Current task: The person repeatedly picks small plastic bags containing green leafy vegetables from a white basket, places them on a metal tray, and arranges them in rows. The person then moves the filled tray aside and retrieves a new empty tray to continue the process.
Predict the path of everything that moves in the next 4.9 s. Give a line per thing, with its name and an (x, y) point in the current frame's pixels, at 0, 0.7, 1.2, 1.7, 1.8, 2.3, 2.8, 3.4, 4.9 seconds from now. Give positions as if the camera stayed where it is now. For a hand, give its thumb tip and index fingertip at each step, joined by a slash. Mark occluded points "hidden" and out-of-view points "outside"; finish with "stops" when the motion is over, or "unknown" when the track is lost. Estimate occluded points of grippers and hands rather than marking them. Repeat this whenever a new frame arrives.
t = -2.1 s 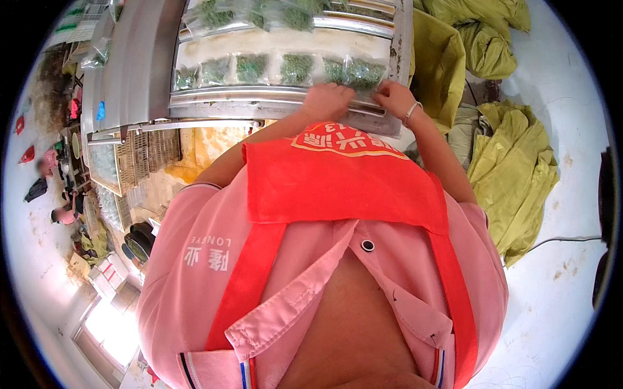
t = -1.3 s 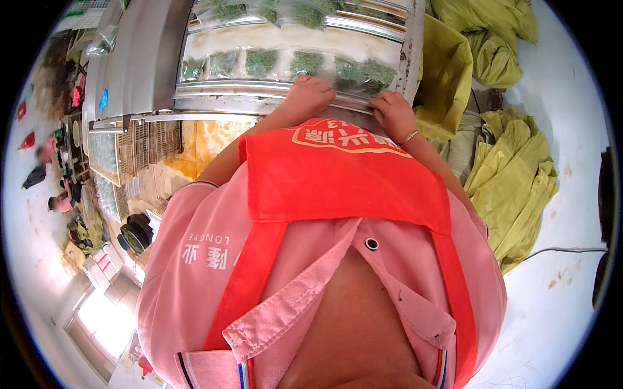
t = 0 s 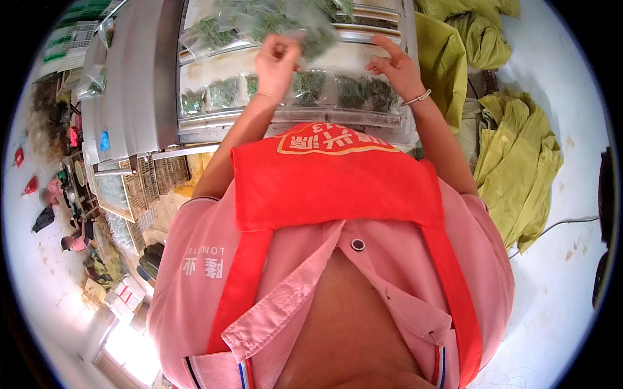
small clear bag of greens: (313, 37) (360, 59) (368, 61) (374, 60) (374, 58) (376, 50) stops
small clear bag of greens: hidden hidden hidden hidden hidden (297, 12) (314, 52) (309, 69) hidden
left hand: (297, 45)/(294, 46) (345, 50)/(337, 41) (362, 79)/(362, 48) (368, 74)/(367, 51) (368, 74)/(367, 51) (298, 19)/(296, 22) (297, 43)/(298, 40) (290, 56)/(283, 56) (258, 45)/(260, 41)
right hand: (375, 57)/(373, 46) (374, 48)/(381, 50) (387, 40)/(382, 31) (381, 39)/(379, 30) (378, 37)/(379, 31) (387, 23)/(390, 21) (339, 45)/(337, 43) (332, 54)/(333, 49) (303, 48)/(307, 49)

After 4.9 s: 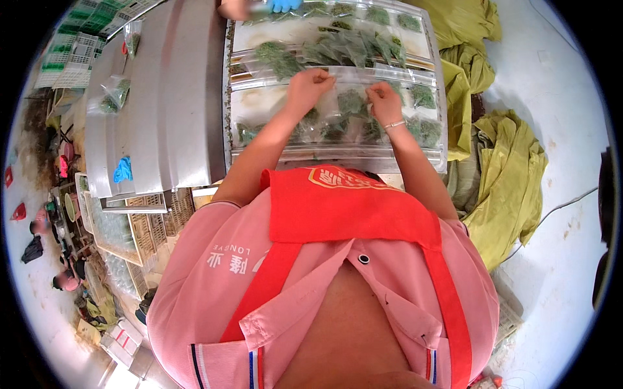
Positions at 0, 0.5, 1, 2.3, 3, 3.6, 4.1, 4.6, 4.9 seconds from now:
small clear bag of greens: hidden hidden (363, 47) (321, 91) stops
small clear bag of greens: hidden hidden hidden (335, 54) (291, 95) (290, 109) (283, 96) stops
small clear bag of greens: hidden hidden hidden hidden hidden hidden hidden (256, 99) (273, 104)
left hand: (332, 82)/(330, 79) (316, 100)/(305, 98) (316, 104)/(312, 104) (282, 94)/(280, 99) (276, 92)/(276, 86) (266, 99)/(260, 99) (259, 104)/(248, 110) (241, 77)/(246, 89) (253, 94)/(255, 92)
right hand: (367, 91)/(369, 92) (366, 85)/(370, 81) (353, 60)/(358, 56) (336, 78)/(337, 75) (302, 91)/(300, 84) (304, 91)/(306, 90) (294, 90)/(301, 88) (271, 114)/(272, 107) (290, 94)/(288, 91)

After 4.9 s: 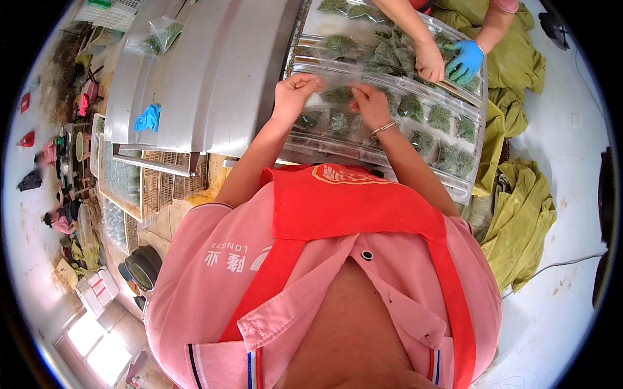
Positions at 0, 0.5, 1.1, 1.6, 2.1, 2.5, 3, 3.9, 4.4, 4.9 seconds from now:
small clear bag of greens: (337, 95) (314, 111) (320, 91) (319, 88) (315, 84) (307, 83) stops
small clear bag of greens: (339, 46) (339, 46) (339, 46) (339, 46) (339, 46) (332, 45) (325, 34) (156, 88) stops
small clear bag of greens: hidden hidden hidden hidden (377, 59) (377, 59) (374, 59) (167, 69) stops
left hand: (318, 80)/(319, 78) (291, 94)/(290, 80) (312, 103)/(313, 83) (305, 97)/(311, 79) (303, 90)/(307, 79) (314, 51)/(307, 37) (309, 25)/(300, 22) (170, 92)/(164, 90) (322, 102)/(325, 79) (340, 100)/(346, 81)
right hand: (352, 90)/(349, 87) (324, 92)/(326, 88) (331, 67)/(328, 63) (328, 63)/(325, 59) (326, 71)/(328, 63) (360, 83)/(376, 63) (381, 50)/(380, 48) (176, 59)/(163, 64) (369, 98)/(369, 82) (375, 109)/(383, 92)

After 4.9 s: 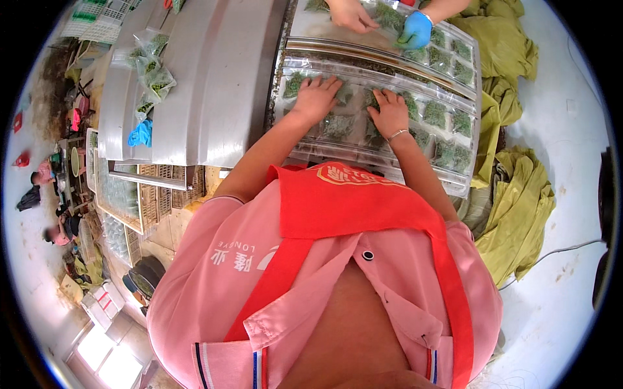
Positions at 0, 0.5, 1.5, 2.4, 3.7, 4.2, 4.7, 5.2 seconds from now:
steel vacuum sealer lid: (190, 80) (190, 80) (190, 80) (190, 80) (190, 80) (190, 80) (190, 80) (177, 83)
left hand: (333, 101)/(338, 82) (297, 97)/(304, 79) (330, 94)/(324, 72) (325, 94)/(319, 73) (339, 153)/(337, 131) (319, 148)/(320, 131) (165, 149)/(157, 142) (150, 161)/(151, 162)
right hand: (369, 109)/(376, 90) (343, 105)/(338, 85) (383, 75)/(385, 73) (372, 94)/(372, 83) (452, 104)/(450, 97) (453, 97)/(455, 93) (386, 149)/(385, 146) (210, 168)/(201, 163)

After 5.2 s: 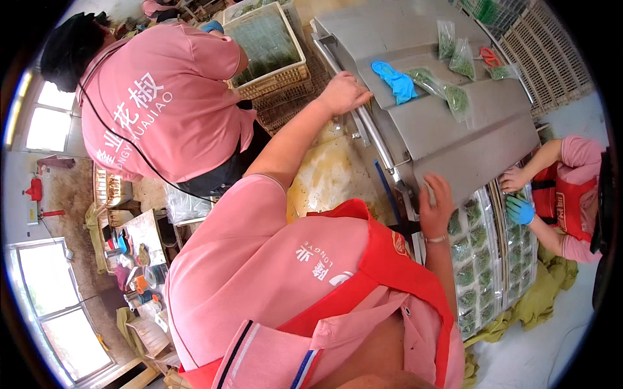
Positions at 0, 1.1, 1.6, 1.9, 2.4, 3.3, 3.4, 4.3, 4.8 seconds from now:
steel vacuum sealer lid: (443, 102) (441, 107) (434, 96) (478, 102) (513, 239) (489, 259) (505, 241) stops
left hand: (369, 97)/(361, 96) (340, 86)/(346, 80) (342, 87)/(347, 77) (368, 85)/(372, 76) (451, 305)/(457, 301) (386, 297)/(396, 292) (356, 271)/(362, 266) (333, 132)/(335, 129) (371, 78)/(375, 52)
right hand: (425, 187)/(428, 177) (382, 159)/(380, 136) (386, 159)/(384, 135) (411, 179)/(418, 153) (450, 354)/(466, 344) (420, 282)/(425, 272) (401, 256)/(403, 248) (481, 165)/(484, 157) (428, 177)/(458, 159)

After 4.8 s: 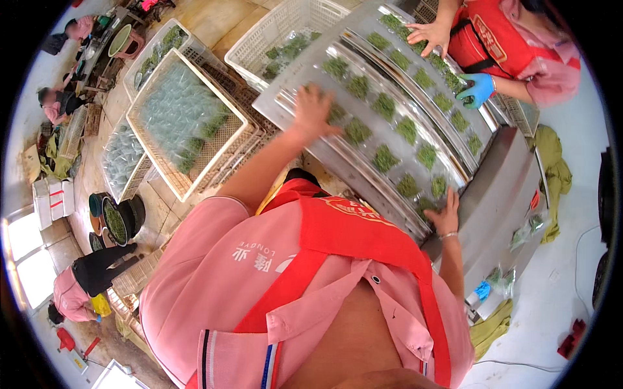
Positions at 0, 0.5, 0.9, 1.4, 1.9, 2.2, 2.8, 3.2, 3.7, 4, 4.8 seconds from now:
batch of vacuum-sealed bags of greens: (382, 131) (353, 102) (343, 85) (334, 70) (298, 59) (288, 51) stops
bunch of unsealed bags of greens: hidden hidden hidden hidden hidden hidden (203, 135) (203, 135) (202, 134) (202, 133) (223, 63)
left hand: (338, 131)/(329, 91) (318, 68)/(294, 51) (303, 87)/(285, 59) (307, 76)/(291, 57) (310, 91)/(315, 71) (296, 76)/(300, 62) (200, 152)/(185, 150) (186, 157)/(165, 146) (200, 139)/(189, 127) (196, 136)/(190, 135) (211, 69)/(204, 63)
right hand: (426, 213)/(451, 186) (353, 136)/(385, 110) (371, 75)/(390, 60) (328, 63)/(347, 47) (381, 67)/(385, 63) (386, 66)/(385, 62) (231, 135)/(222, 103) (214, 124)/(202, 100) (209, 122)/(200, 110) (207, 119)/(204, 120) (250, 55)/(243, 50)

